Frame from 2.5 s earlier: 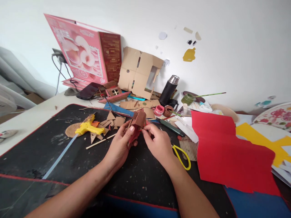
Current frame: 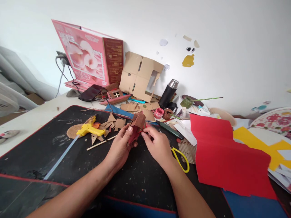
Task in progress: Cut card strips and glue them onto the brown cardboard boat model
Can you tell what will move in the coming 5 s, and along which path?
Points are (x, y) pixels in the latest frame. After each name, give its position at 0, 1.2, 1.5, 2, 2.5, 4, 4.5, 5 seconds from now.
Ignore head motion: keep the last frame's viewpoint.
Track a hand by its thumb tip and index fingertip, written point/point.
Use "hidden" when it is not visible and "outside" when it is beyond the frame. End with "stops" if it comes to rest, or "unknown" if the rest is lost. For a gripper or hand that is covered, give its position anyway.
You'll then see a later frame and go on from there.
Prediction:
left hand: (134, 126)/(135, 125) (135, 126)/(135, 126) (136, 127)/(135, 125) (134, 126)/(134, 125) (133, 126)/(134, 125) (134, 133)/(136, 128) (139, 134)/(134, 131) (139, 134)/(135, 132)

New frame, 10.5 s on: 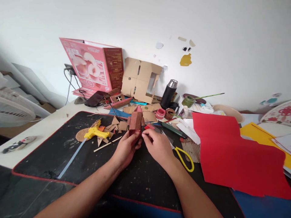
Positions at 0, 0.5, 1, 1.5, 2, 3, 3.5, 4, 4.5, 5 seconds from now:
brown cardboard boat model: (135, 122) (135, 122) (136, 122) (137, 124) (140, 122) (142, 122) (142, 122) (143, 122) (143, 122) (139, 124)
thin red card strip: (140, 133) (140, 133) (140, 132) (142, 130) hidden hidden hidden hidden hidden (144, 127)
left hand: (142, 132)/(139, 132) (142, 132)/(139, 132) (142, 133)/(139, 132) (138, 128)/(138, 129) (144, 133)/(142, 127) (146, 136)/(143, 125) (146, 137)/(143, 124) (147, 137)/(144, 125) (145, 134)/(145, 128) (137, 127)/(140, 129)
right hand: (143, 135)/(141, 135) (143, 135)/(141, 135) (143, 134)/(141, 135) (144, 134)/(142, 133) (143, 132)/(143, 132) (145, 132)/(144, 130) (146, 133)/(144, 129) (147, 133)/(145, 129) (143, 131)/(143, 131) (147, 128)/(145, 130)

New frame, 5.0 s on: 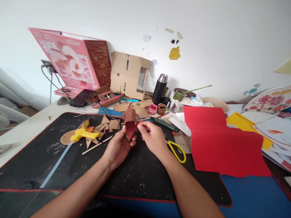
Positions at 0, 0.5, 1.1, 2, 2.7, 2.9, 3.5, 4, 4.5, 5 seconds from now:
right hand: (139, 125)/(137, 128) (140, 124)/(140, 128) (140, 125)/(141, 130) (140, 124)/(140, 129) (141, 123)/(140, 130) (140, 124)/(140, 131) (141, 124)/(140, 130) (140, 124)/(140, 130) (147, 119)/(145, 114) (155, 113)/(158, 107)

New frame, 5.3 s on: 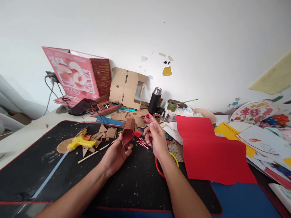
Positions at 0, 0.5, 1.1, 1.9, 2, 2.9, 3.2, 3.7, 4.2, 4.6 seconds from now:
right hand: (150, 121)/(146, 117) (142, 126)/(136, 133) (147, 123)/(147, 116) (150, 122)/(151, 115) (150, 122)/(151, 115) (136, 130)/(135, 139) (135, 130)/(137, 140) (135, 130)/(137, 141) (141, 126)/(139, 135) (149, 122)/(145, 126)

